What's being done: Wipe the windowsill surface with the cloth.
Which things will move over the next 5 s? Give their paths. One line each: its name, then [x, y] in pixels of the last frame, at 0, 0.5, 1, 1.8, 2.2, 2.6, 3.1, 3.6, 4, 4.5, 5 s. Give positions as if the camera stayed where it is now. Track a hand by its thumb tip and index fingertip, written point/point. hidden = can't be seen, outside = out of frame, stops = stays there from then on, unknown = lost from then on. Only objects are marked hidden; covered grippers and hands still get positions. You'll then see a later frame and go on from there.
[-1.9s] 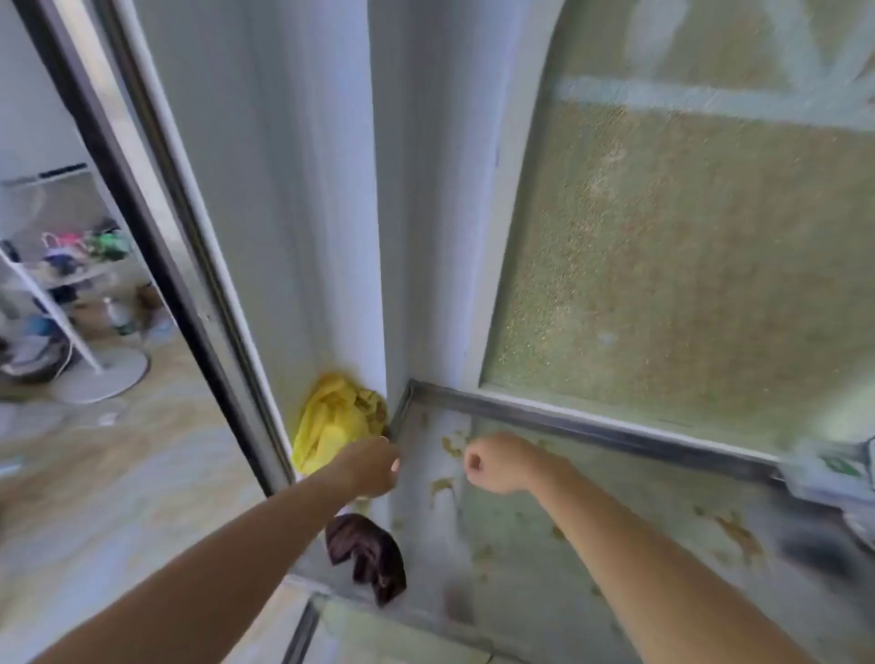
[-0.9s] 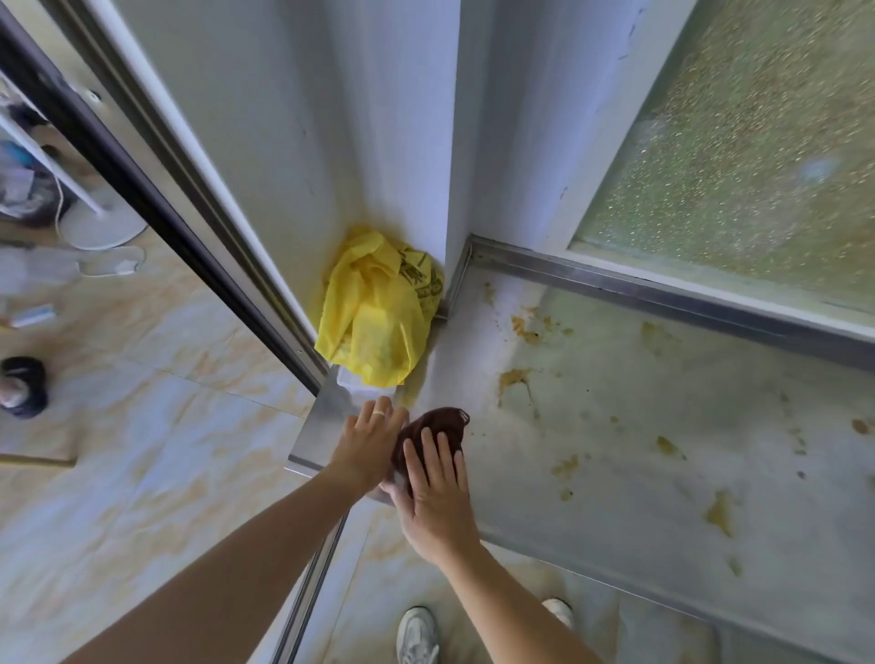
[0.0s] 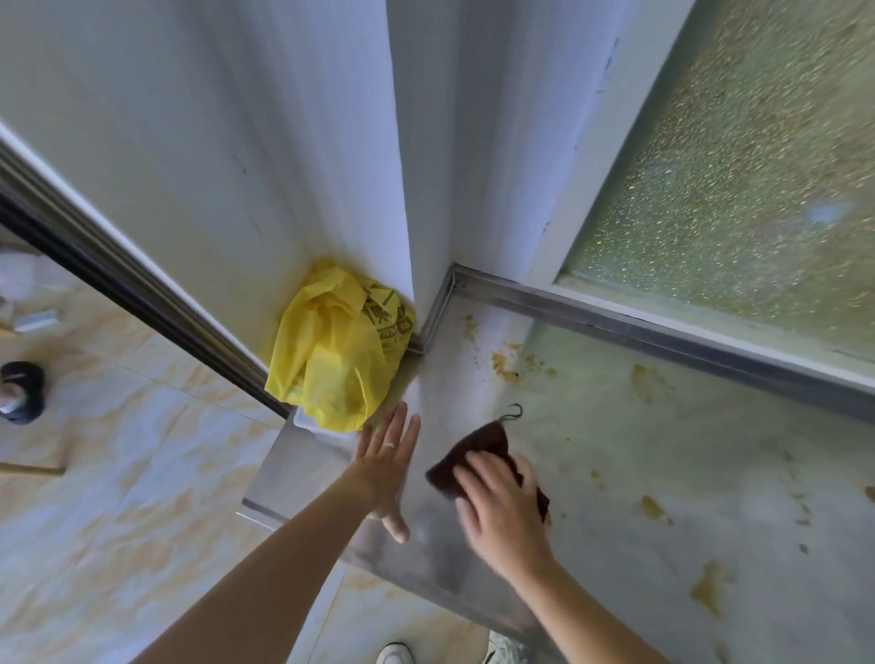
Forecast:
dark brown cloth: [485, 465] [473, 345] [573, 375] [491, 370] [506, 421] [527, 348] [519, 400] [506, 396] [537, 491] [580, 523] [582, 398]
left hand: [409, 535]/[413, 410] [412, 534]/[414, 411] [431, 438]/[422, 396] [431, 431]/[423, 389] [447, 418]/[442, 380] [447, 417]/[442, 379] [450, 417]/[444, 377] [448, 415]/[443, 378] [458, 477]/[445, 432] [471, 486]/[464, 440] [493, 483]/[488, 435]
right hand: [467, 496]/[463, 466] [452, 355]/[454, 325] [577, 391]/[582, 378] [469, 383]/[477, 356] [483, 439]/[490, 403] [505, 356]/[517, 330] [494, 416]/[504, 384] [482, 408]/[492, 375] [514, 512]/[521, 470] [578, 539]/[586, 511] [565, 402]/[569, 377]

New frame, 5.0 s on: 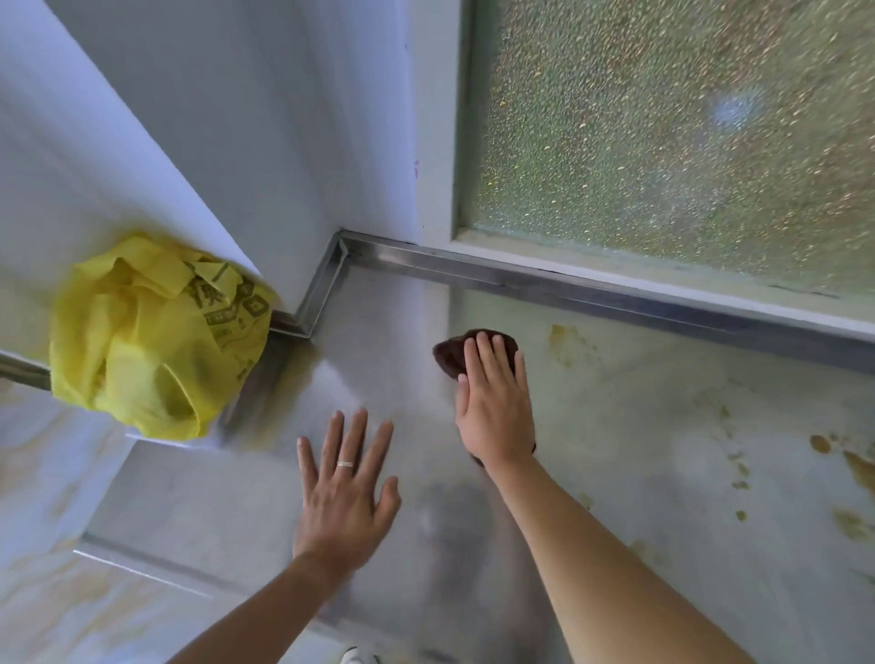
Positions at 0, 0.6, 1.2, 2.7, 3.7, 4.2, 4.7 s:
dark brown cloth: [481, 370] [497, 510] [571, 333] [512, 492] [599, 455] [589, 528] [636, 504]
left hand: [389, 479]/[381, 425] [448, 421]/[447, 379] [455, 420]/[450, 375] [458, 452]/[455, 412] [498, 519]/[497, 471] [500, 523]/[496, 474] [545, 485]/[537, 436]
right hand: [470, 376]/[477, 347] [484, 544]/[487, 496] [570, 347]/[572, 321] [487, 516]/[491, 470] [585, 471]/[586, 434] [558, 561]/[571, 509] [605, 522]/[624, 474]

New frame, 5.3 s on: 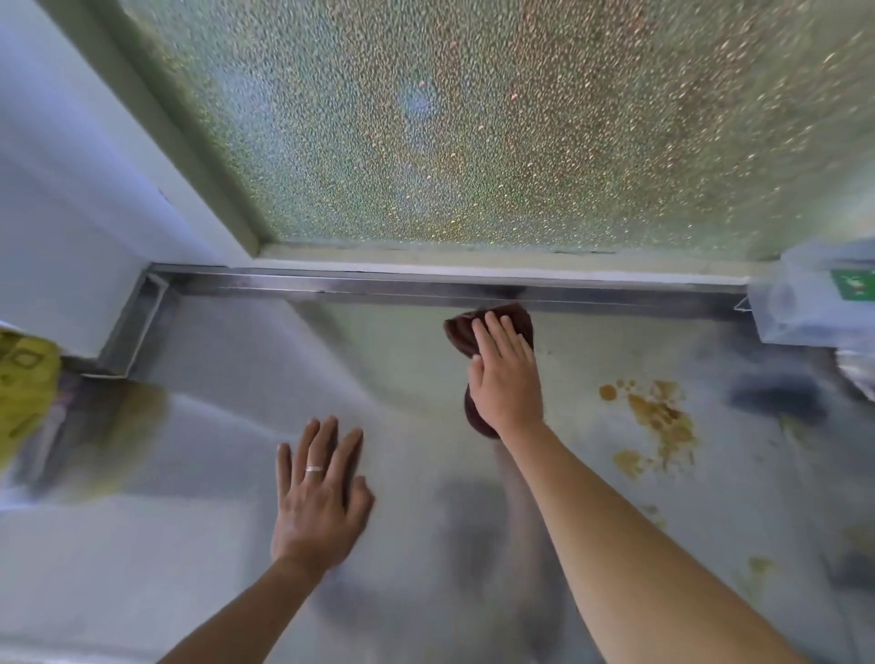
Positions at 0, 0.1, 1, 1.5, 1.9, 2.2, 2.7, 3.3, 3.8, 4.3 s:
dark brown cloth: [489, 348] [535, 366] [550, 357] [526, 453] [573, 392] [597, 346] [644, 422] [643, 358] [615, 388] [617, 372]
left hand: [357, 480]/[352, 432] [357, 482]/[352, 434] [439, 453]/[429, 403] [441, 454]/[432, 408] [494, 446]/[474, 398] [496, 447]/[474, 396] [525, 455]/[521, 407] [588, 419]/[578, 376] [578, 420]/[565, 375] [574, 421]/[559, 378]
right hand: [483, 357]/[481, 330] [532, 377]/[530, 349] [539, 370]/[536, 341] [524, 473]/[520, 436] [552, 415]/[560, 377] [598, 360]/[594, 335] [641, 451]/[644, 417] [645, 375]/[643, 342] [609, 420]/[592, 386] [618, 395]/[607, 362]

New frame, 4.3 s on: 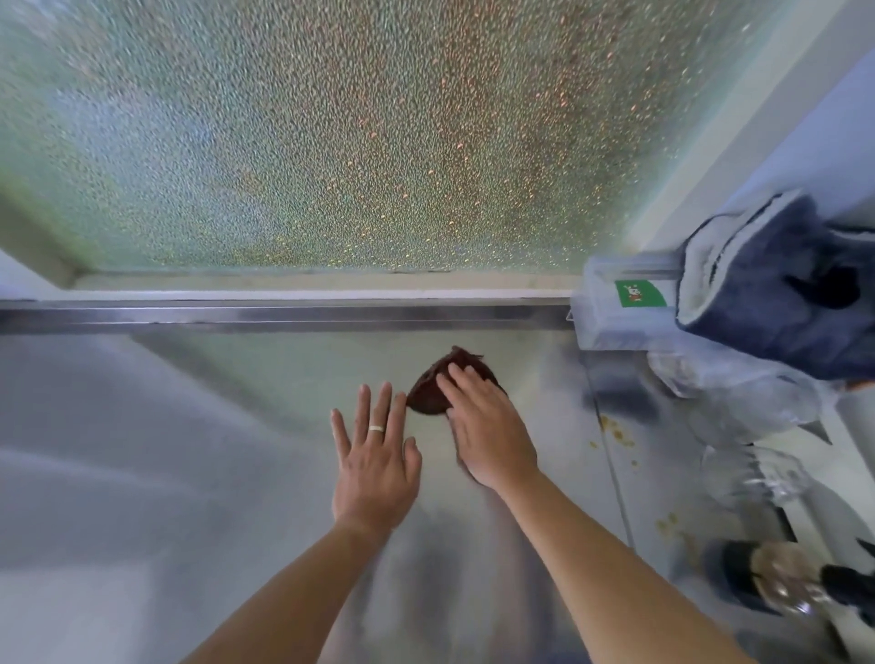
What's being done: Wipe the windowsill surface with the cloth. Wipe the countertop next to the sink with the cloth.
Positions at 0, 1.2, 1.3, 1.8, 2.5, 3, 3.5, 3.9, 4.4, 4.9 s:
dark brown cloth: [454, 386] [586, 533] [626, 511] [553, 501] [641, 459] [686, 640] [628, 550] [609, 417] outside hidden
left hand: [408, 438]/[398, 396] [416, 553]/[411, 497] [412, 551]/[407, 498] [488, 479]/[487, 435] [502, 472]/[492, 424] [502, 577]/[498, 517] [483, 546]/[491, 499] [483, 536]/[492, 484] [473, 572]/[483, 526] outside
right hand: [454, 409]/[445, 377] [579, 561]/[581, 517] [623, 535]/[625, 500] [534, 531]/[537, 484] [620, 467]/[650, 443] [667, 658]/[692, 618] [654, 587]/[650, 541] [599, 438]/[610, 407] outside unknown

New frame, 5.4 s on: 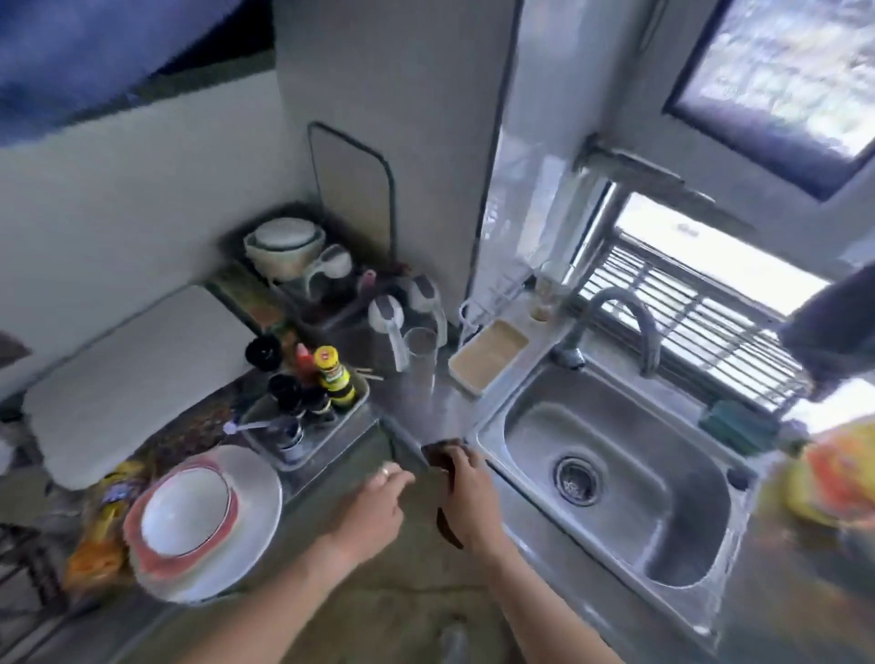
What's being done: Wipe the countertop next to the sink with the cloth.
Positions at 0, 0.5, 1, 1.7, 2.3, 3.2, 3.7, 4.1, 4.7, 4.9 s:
dark brown cloth: [446, 479] [469, 444] [603, 575] [680, 593] [776, 648] outside outside outside outside outside
left hand: [387, 504]/[413, 479] [421, 477]/[442, 434] [442, 500]/[459, 461] [666, 598]/[664, 558] [721, 623]/[730, 584] [719, 617]/[719, 581] [748, 649]/[741, 610] [752, 648]/[743, 610] outside/[752, 623] outside/[755, 623]
right hand: [447, 472]/[435, 452] [459, 477]/[464, 443] [613, 624]/[610, 576] [676, 634]/[701, 591] [730, 658]/[753, 627] outside outside outside/[870, 655] outside outside

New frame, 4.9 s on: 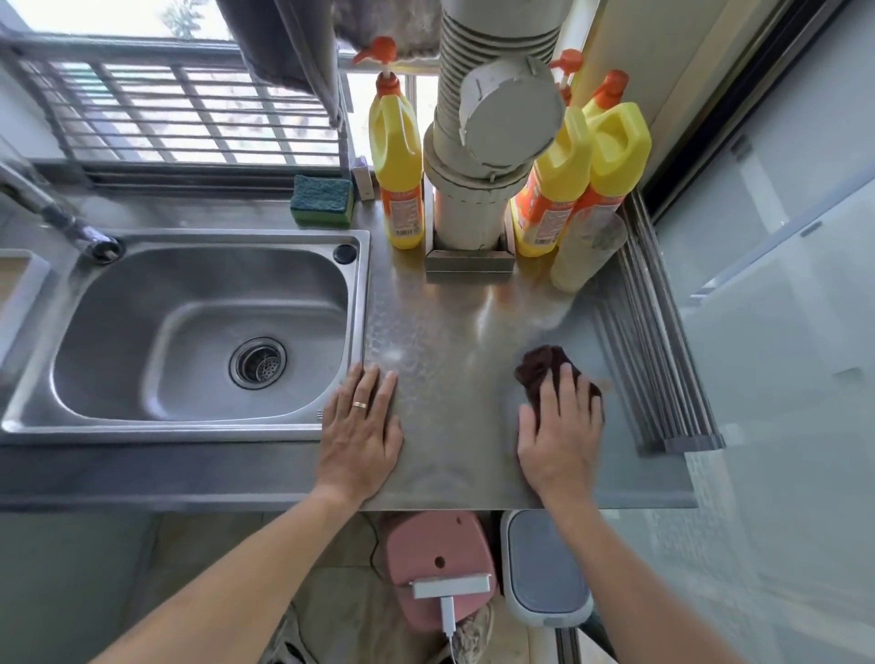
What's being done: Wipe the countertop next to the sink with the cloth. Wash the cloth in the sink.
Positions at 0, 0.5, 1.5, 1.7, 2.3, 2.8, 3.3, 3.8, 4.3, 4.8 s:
dark brown cloth: [552, 381] [554, 416] [378, 380] [401, 464] [434, 438] [577, 368] [361, 345] [169, 348] [156, 306] [178, 301]
left hand: [392, 421]/[387, 377] [386, 423]/[383, 380] [294, 455]/[313, 410] [292, 456]/[314, 412] [296, 458]/[313, 414] [302, 461]/[322, 414] [290, 462]/[309, 426] [86, 276]/[88, 281] [119, 256]/[125, 272] [98, 237]/[107, 245]
right hand: [529, 408]/[550, 376] [557, 461]/[555, 415] [372, 422]/[368, 378] [432, 489]/[396, 454] [433, 481]/[423, 430] [556, 398]/[574, 370] [352, 383]/[359, 349] [175, 324]/[169, 320] [177, 276]/[149, 277] [193, 273]/[162, 276]

